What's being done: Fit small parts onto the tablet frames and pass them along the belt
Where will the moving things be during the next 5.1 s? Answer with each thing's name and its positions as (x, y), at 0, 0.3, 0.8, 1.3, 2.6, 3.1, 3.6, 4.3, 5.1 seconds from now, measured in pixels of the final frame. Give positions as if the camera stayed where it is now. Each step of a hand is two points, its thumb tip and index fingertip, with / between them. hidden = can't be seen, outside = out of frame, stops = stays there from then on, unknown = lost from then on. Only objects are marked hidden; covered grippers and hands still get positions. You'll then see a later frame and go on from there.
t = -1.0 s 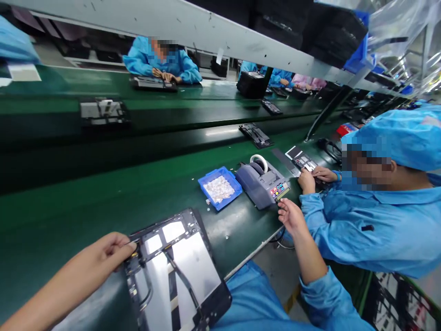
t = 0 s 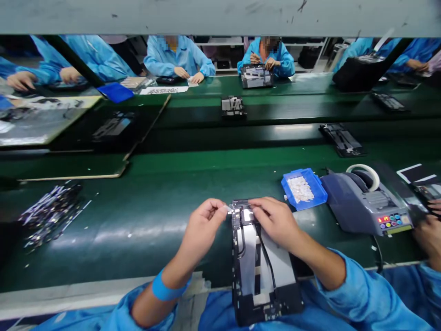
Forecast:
black tablet frame with silver panel: (262, 261) (262, 261) (262, 261) (262, 261) (262, 261) (251, 268) (143, 236) (149, 233) (149, 233)
small piece of tape: (229, 209) (237, 210) (239, 210) (240, 209) hidden hidden hidden hidden hidden
left hand: (227, 209)/(226, 213) (233, 223)/(233, 229) (238, 211)/(238, 215) (240, 208)/(238, 213) (233, 211)/(230, 202) (222, 253)/(215, 231) (133, 229)/(127, 217) (233, 210)/(237, 209) (239, 213)/(239, 207)
right hand: (253, 211)/(244, 207) (253, 212)/(243, 208) (254, 213)/(245, 207) (254, 214)/(245, 207) (279, 213)/(268, 206) (282, 270)/(271, 232) (269, 230)/(260, 219) (243, 208)/(236, 208) (244, 210)/(242, 212)

